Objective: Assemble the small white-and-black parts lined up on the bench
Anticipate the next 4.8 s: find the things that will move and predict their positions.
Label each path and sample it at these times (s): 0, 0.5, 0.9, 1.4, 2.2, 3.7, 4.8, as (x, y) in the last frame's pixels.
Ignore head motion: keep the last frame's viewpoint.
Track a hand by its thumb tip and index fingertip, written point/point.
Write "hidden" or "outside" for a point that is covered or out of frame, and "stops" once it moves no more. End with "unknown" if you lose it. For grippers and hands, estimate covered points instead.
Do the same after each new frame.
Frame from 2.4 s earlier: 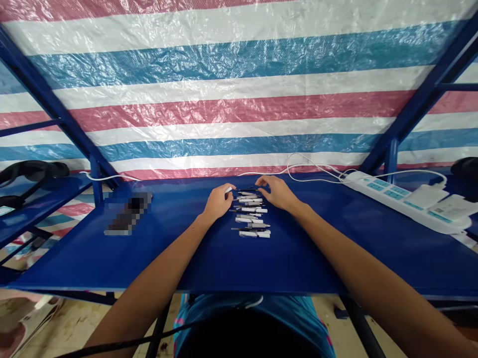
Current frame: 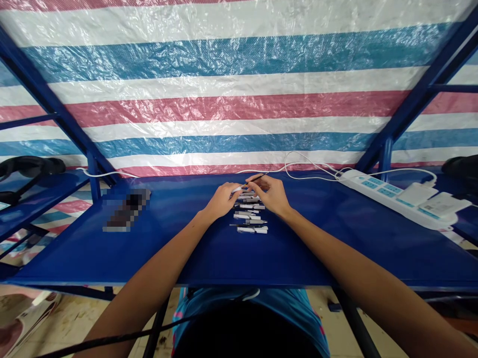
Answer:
thin black pen refill: (254, 180) (251, 183) (245, 185) (245, 187) (245, 189) hidden hidden
right hand: (246, 183)/(243, 183) (242, 188)/(240, 189) (244, 185)/(243, 185) (247, 183)/(246, 186) (248, 185)/(245, 186) (248, 187)/(241, 183) (261, 190)/(253, 189)

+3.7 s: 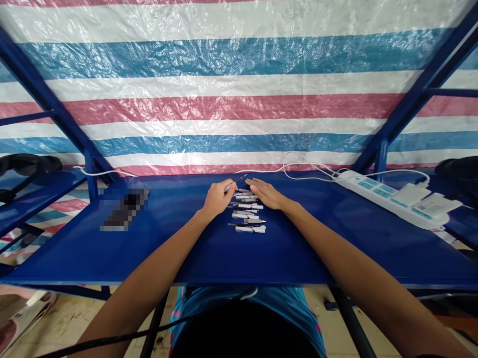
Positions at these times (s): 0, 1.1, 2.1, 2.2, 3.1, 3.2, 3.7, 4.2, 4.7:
right hand: (246, 187)/(239, 183) (259, 190)/(252, 188) (259, 190)/(253, 190) (258, 189)/(253, 189) (252, 181)/(253, 184) (251, 180)/(252, 184) (251, 182)/(251, 184) (248, 184)/(249, 186) (246, 185)/(248, 189)

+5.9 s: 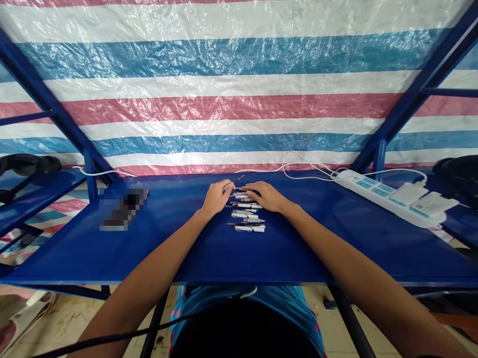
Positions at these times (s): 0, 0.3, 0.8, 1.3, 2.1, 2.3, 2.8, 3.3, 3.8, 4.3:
left hand: (232, 183)/(235, 191) (232, 184)/(233, 189) (228, 191)/(235, 188) stops

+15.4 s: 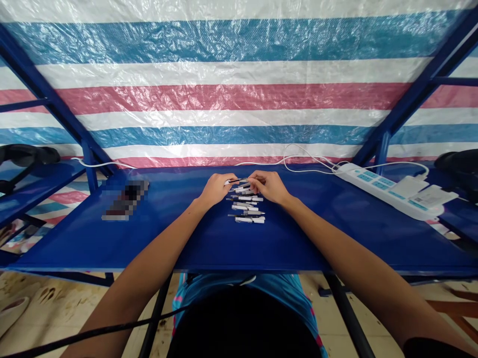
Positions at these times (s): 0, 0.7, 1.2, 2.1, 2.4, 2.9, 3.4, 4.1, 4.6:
right hand: (243, 179)/(248, 185) (245, 175)/(250, 187) (245, 176)/(252, 188) (247, 173)/(259, 190) (246, 176)/(250, 185) (246, 180)/(242, 184) (248, 180)/(249, 190) (246, 178)/(247, 184) (250, 173)/(253, 175)

